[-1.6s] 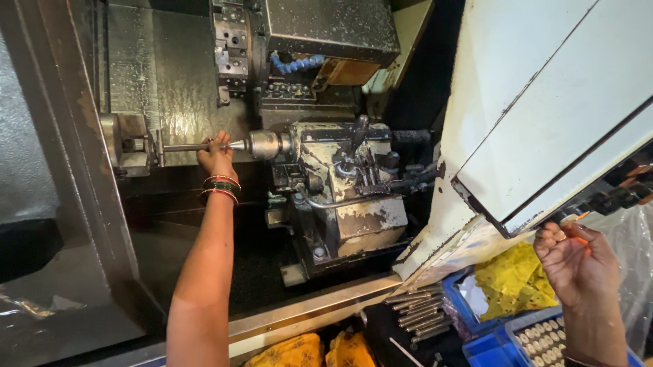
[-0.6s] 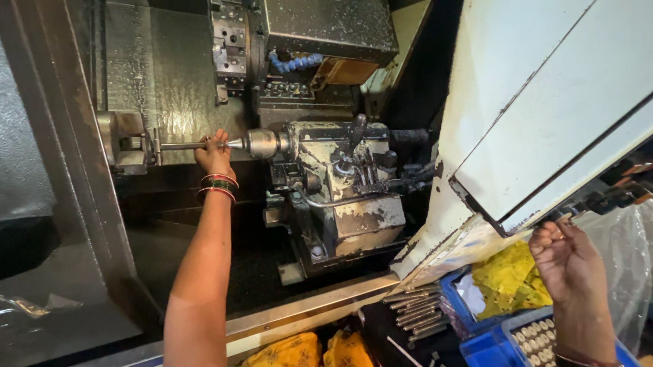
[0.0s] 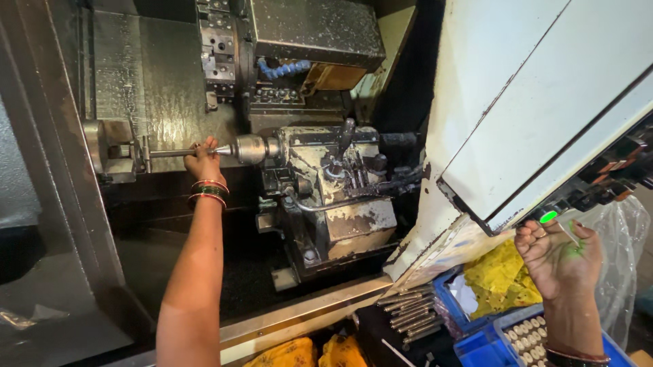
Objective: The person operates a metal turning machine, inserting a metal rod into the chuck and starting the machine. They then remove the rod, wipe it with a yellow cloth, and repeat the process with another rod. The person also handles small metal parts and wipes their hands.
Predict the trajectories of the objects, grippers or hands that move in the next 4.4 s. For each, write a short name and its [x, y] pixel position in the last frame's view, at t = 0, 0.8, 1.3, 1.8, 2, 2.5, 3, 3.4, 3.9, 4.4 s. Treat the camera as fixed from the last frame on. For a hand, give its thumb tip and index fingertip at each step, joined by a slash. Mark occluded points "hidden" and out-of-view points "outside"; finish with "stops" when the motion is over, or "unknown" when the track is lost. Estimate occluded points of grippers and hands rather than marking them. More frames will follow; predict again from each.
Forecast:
sliding machine door with blue window: [36, 199] [36, 199] [36, 199] [161, 173] [210, 179] [278, 247] stops
shiny machined steel rod: [398, 353] [398, 353] [398, 353] [398, 353] [406, 360] outside outside outside outside outside
left hand: [199, 146]/[197, 143] [65, 191]/[55, 168] [14, 223]/[58, 204] [318, 243]/[301, 219] [403, 220]/[375, 198] [423, 343]/[421, 330] outside outside outside outside
right hand: [576, 227]/[546, 227] [555, 232]/[549, 229] [570, 229]/[546, 225] [419, 350]/[413, 345] [411, 366]/[411, 356] outside outside outside outside outside

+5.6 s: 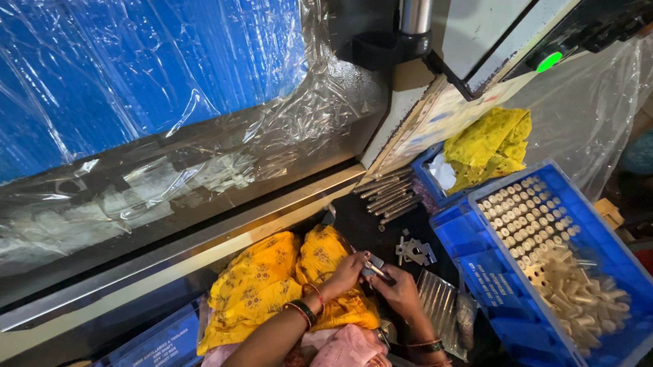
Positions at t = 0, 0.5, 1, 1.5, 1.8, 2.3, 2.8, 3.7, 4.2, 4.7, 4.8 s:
shiny machined steel rod: [380, 272] [417, 251] [425, 259] [383, 268] [389, 255] [371, 260] [368, 269] [417, 261] [395, 247] [374, 255] [372, 255]
steel gauge plate with keyhole slot: [371, 266] [356, 265] [355, 273] [358, 280] [357, 281] [352, 282] [352, 280] stops
slotted steel gauge plate: [412, 251] [412, 251] [414, 262] [375, 269] [375, 265] [372, 271] [359, 270] [362, 264] hidden hidden hidden
notched steel gauge plate: hidden hidden hidden [414, 261] [414, 261] [414, 261] [414, 261] [410, 263] [374, 268] [359, 259] [360, 260]
left hand: [366, 255]/[369, 267] [351, 239]/[350, 260] [362, 261]/[367, 262] [370, 261]/[375, 266] [365, 259]/[370, 265] [364, 262]/[368, 268] [365, 254]/[371, 263] [359, 248]/[373, 258] [365, 254]/[371, 260] [354, 244]/[361, 253] [357, 245]/[362, 254]
right hand: [374, 280]/[376, 279] [410, 262]/[417, 256] [414, 270]/[423, 266] [380, 275]/[381, 262] [371, 279]/[387, 245] [355, 273]/[369, 248] [364, 278]/[360, 264] [413, 277]/[420, 262] [382, 262]/[391, 259] [383, 264]/[379, 252] [381, 264]/[379, 253]

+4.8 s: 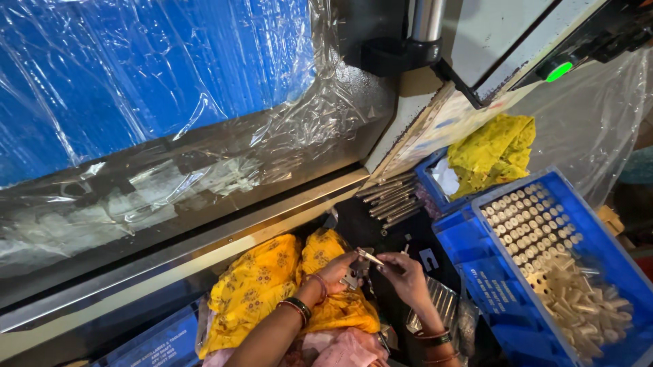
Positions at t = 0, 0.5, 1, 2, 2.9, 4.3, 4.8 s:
shiny machined steel rod: [373, 259] [369, 258] [374, 249] [365, 270] [426, 259] [401, 247] [399, 267]
small U-shaped steel gauge: [428, 259] [428, 259] [428, 259] [428, 259] hidden [373, 258] [371, 262]
left hand: [358, 248]/[363, 258] [356, 249]/[362, 259] [357, 249]/[362, 260] [361, 248]/[367, 264] [360, 248]/[352, 265] [363, 260]/[368, 262] [367, 263]/[370, 270]
right hand: [382, 268]/[380, 257] [376, 264]/[373, 256] [377, 259]/[374, 248] [365, 279]/[361, 267] [409, 250]/[415, 267] [407, 261]/[406, 251] [399, 261]/[391, 255]

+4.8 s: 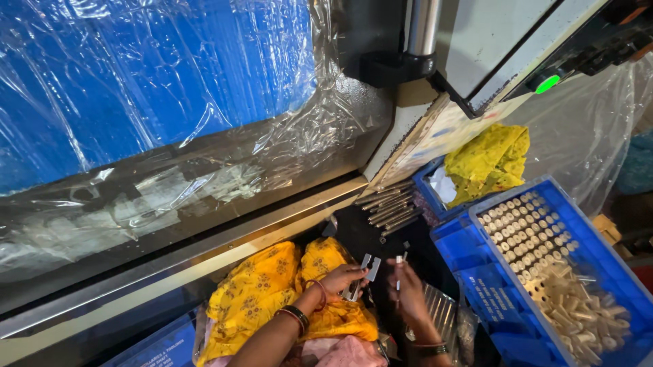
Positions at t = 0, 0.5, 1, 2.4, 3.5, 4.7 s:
shiny machined steel rod: [398, 273] [373, 273] [372, 275] [383, 287] [456, 292] [436, 287]
steel gauge plate with keyhole slot: [352, 292] [347, 294] [352, 294] hidden hidden [438, 262]
small U-shaped steel gauge: [370, 268] [370, 268] [365, 270] [371, 281] hidden [421, 253]
left hand: [366, 269]/[369, 276] [363, 272]/[365, 280] [368, 290]/[373, 258] [371, 271]/[367, 281] [426, 266]/[413, 262] [389, 286]/[385, 281]
right hand: [397, 267]/[390, 261] [356, 279]/[370, 267] [358, 276]/[368, 265] [377, 289]/[381, 290] [440, 286]/[445, 301] [426, 294]/[427, 287]

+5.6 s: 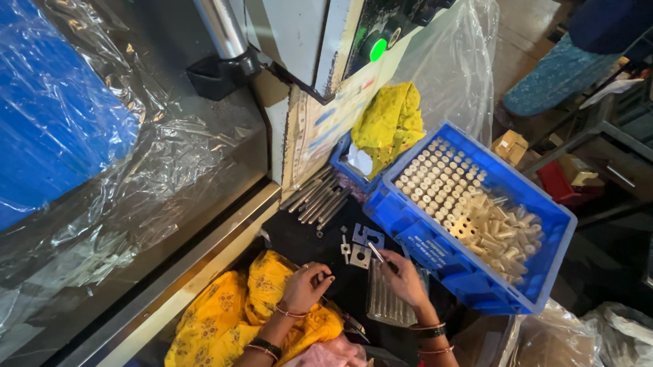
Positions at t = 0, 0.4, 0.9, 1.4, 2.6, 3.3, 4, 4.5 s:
shiny machined steel rod: [379, 256] [386, 245] [390, 255] [374, 245] [360, 257] [377, 279] [331, 276] [323, 278]
steel gauge plate with keyhole slot: [373, 239] [373, 239] [373, 239] [373, 238] [343, 260] [324, 276] [316, 275] [316, 276]
left hand: [331, 278]/[327, 272] [330, 277]/[326, 271] [331, 277]/[327, 272] [332, 280]/[327, 275] [326, 269]/[335, 264] [319, 263]/[326, 277] [308, 259]/[317, 277] [310, 260]/[320, 273]
right hand: [380, 264]/[375, 251] [385, 254]/[384, 242] [380, 263]/[381, 253] [368, 250]/[375, 240] [354, 267]/[348, 263] [384, 282]/[381, 275] [334, 283]/[333, 272] [326, 285]/[324, 279]

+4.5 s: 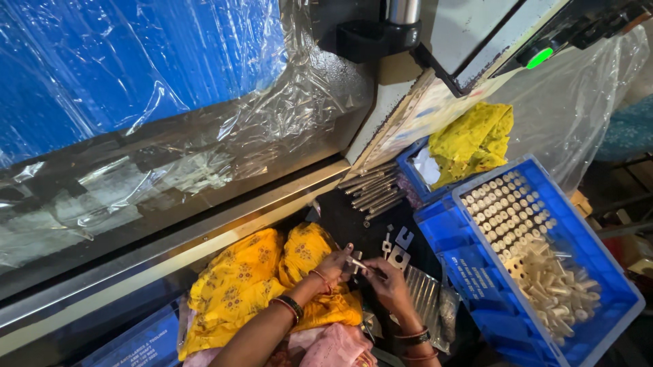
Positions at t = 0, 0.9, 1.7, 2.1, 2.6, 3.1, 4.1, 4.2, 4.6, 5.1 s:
shiny machined steel rod: [363, 266] [401, 267] [385, 254] [364, 256] [356, 263] [413, 251] [402, 259] [384, 259] [391, 259] [367, 260]
steel gauge plate with keyhole slot: [353, 262] [341, 267] [340, 281] [342, 283] [341, 283] [339, 274] [340, 280] stops
slotted steel gauge plate: [399, 258] [396, 265] [361, 265] [363, 272] [351, 272] [349, 261] [345, 272] [346, 274] hidden hidden
notched steel gauge plate: hidden hidden hidden [398, 257] [398, 257] [398, 257] [390, 265] [371, 265] [358, 262] [356, 260]
left hand: [351, 245]/[356, 261] [342, 251]/[344, 258] [352, 262]/[360, 267] [354, 267]/[355, 279] [350, 254]/[355, 267] [347, 240]/[349, 256] [349, 249]/[356, 265] [352, 250]/[358, 268] [352, 255]/[361, 260] [349, 254]/[356, 255]
right hand: [365, 273]/[364, 267] [390, 279]/[399, 273] [360, 278]/[385, 246] [348, 279]/[363, 250] [360, 272]/[356, 257] [398, 258]/[403, 260] [378, 275]/[389, 261] [366, 285]/[376, 258] [377, 272]/[384, 263] [372, 270]/[366, 260]

